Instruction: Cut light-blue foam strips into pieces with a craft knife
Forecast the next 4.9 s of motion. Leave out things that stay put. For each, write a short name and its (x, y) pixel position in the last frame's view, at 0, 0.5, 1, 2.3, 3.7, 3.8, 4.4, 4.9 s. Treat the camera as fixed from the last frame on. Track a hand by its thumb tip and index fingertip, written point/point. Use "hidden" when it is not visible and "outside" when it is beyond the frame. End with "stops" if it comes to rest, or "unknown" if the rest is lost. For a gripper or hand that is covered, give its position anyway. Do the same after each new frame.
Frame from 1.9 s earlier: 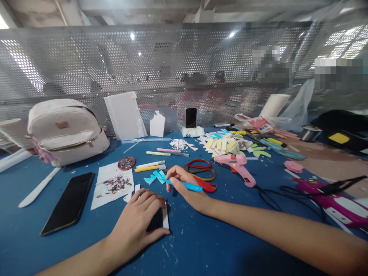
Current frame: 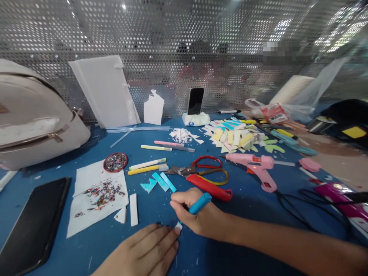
left hand: (164, 264)/(178, 244) (163, 271)/(179, 244) (165, 273)/(179, 246) (164, 265)/(180, 242) (167, 266)/(181, 243) (167, 264)/(182, 242) stops

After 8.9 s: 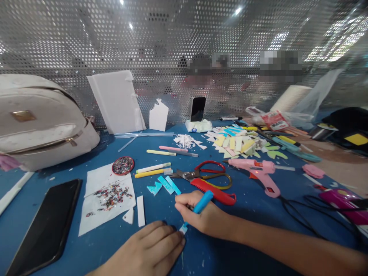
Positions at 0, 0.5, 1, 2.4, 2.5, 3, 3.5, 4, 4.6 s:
blue marker pen: (199, 207) (198, 209) (199, 206) (198, 212) (200, 207) (201, 208) (205, 207) (211, 210) (202, 210)
left hand: (173, 260)/(187, 243) (173, 260)/(187, 242) (173, 261)/(186, 243) (174, 258)/(186, 243) (174, 258)/(187, 243) (177, 260)/(185, 244) (179, 262)/(184, 245) (175, 260)/(184, 243) (176, 275)/(184, 246)
right hand: (176, 208)/(194, 213) (176, 207)/(193, 212) (176, 205)/(193, 212) (176, 209)/(194, 214) (176, 208)/(194, 213) (176, 207)/(194, 213) (175, 204)/(182, 205) (182, 202)/(185, 209) (178, 201)/(194, 213)

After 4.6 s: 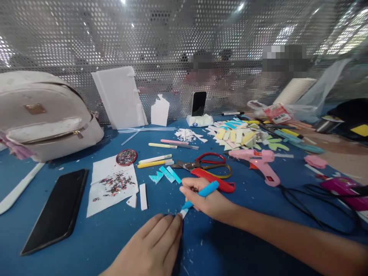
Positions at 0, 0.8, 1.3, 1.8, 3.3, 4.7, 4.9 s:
left hand: (176, 248)/(184, 227) (173, 242)/(183, 224) stops
right hand: (178, 186)/(194, 198) (181, 189)/(196, 199) (180, 190)/(195, 198) (181, 193)/(197, 199) (180, 191)/(194, 199) (181, 194)/(198, 201) (181, 196)/(198, 202)

